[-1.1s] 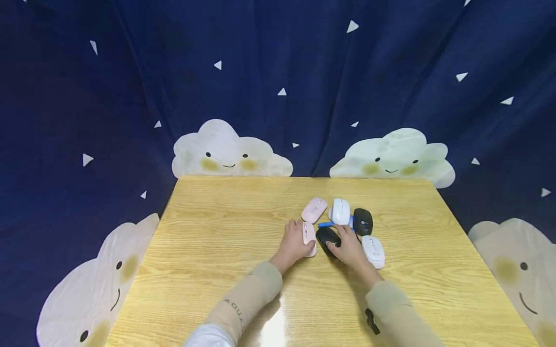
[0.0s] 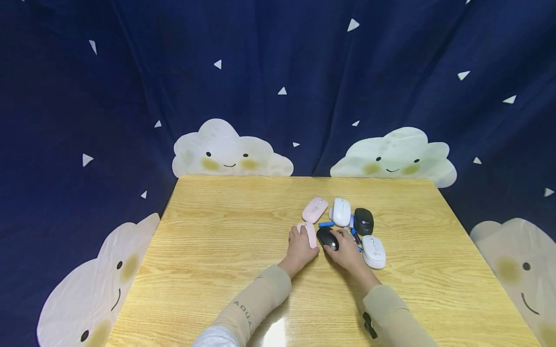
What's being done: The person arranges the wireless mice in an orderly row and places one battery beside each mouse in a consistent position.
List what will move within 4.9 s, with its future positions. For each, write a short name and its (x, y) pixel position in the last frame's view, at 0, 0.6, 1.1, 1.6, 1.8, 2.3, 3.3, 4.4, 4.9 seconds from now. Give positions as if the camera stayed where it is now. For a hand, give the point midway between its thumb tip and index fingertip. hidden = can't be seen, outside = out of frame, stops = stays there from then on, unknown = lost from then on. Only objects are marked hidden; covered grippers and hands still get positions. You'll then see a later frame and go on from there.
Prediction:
pink wireless mouse: (308, 237) (295, 228) (265, 207) (242, 205) (237, 207) (233, 211) stops
left hand: (312, 238) (301, 229) (272, 207) (248, 205) (244, 207) (241, 211) (240, 211) (306, 204) (318, 214)

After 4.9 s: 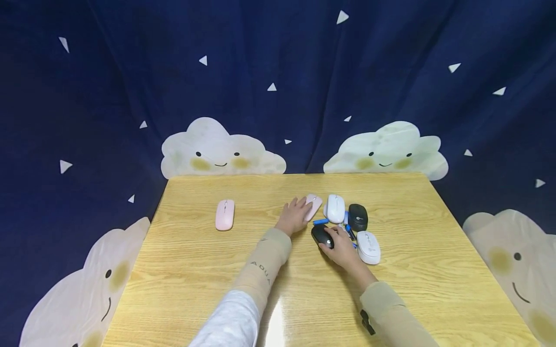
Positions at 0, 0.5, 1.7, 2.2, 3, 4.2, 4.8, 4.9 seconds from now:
pink wireless mouse: (309, 207) (309, 208) (302, 212) (288, 209) (266, 209) stops
black wireless mouse: (324, 238) (324, 239) (324, 238) (324, 238) hidden (320, 233) (306, 209) (305, 207)
left hand: (312, 212) (312, 216) (308, 217) (295, 213) (274, 212) stops

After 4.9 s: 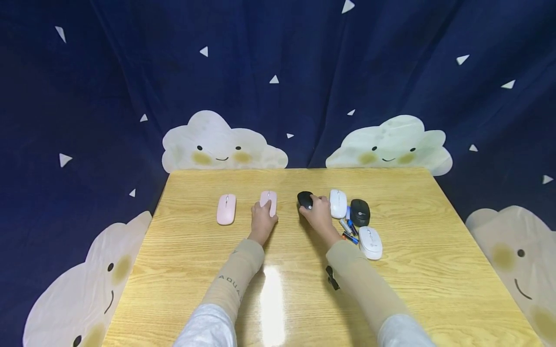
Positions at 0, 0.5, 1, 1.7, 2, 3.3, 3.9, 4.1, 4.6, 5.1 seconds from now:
left hand: (275, 208) (275, 208) (275, 208) (275, 208) (275, 208) (242, 203) (234, 207) stops

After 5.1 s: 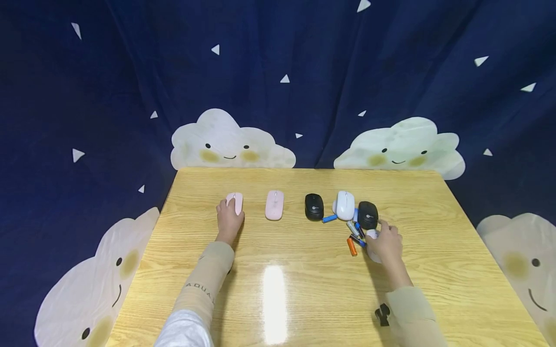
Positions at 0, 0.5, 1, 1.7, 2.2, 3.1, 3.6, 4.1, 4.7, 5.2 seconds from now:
white wireless mouse: (376, 246) (376, 245) (377, 244) (373, 232) (342, 229) (317, 240) stops
right hand: (376, 229) (378, 240) (378, 240) (375, 229) (344, 227) (318, 236) (317, 237) (319, 231) (359, 203) (368, 206)

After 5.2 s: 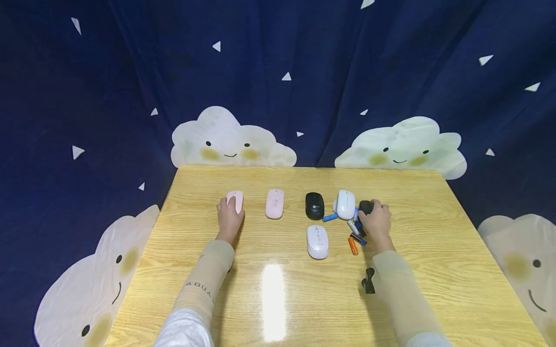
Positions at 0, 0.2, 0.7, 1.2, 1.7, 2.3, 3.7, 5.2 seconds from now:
black wireless mouse: (368, 213) (368, 213) (368, 213) (369, 211) (366, 199) (327, 198) (277, 231) (275, 237)
right hand: (369, 206) (370, 208) (370, 210) (371, 209) (366, 198) (328, 196) (278, 230) (276, 228)

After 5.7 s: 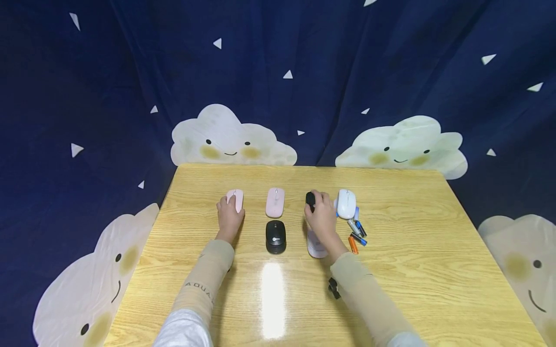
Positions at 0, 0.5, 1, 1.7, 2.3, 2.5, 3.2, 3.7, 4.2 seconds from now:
white wireless mouse: (346, 203) (346, 203) (345, 202) (345, 202) (345, 202) (345, 202) (346, 201) (335, 202) (312, 205)
right hand: (312, 198) (340, 194) (346, 199) (346, 200) (346, 199) (347, 199) (348, 200) (338, 202) (315, 206)

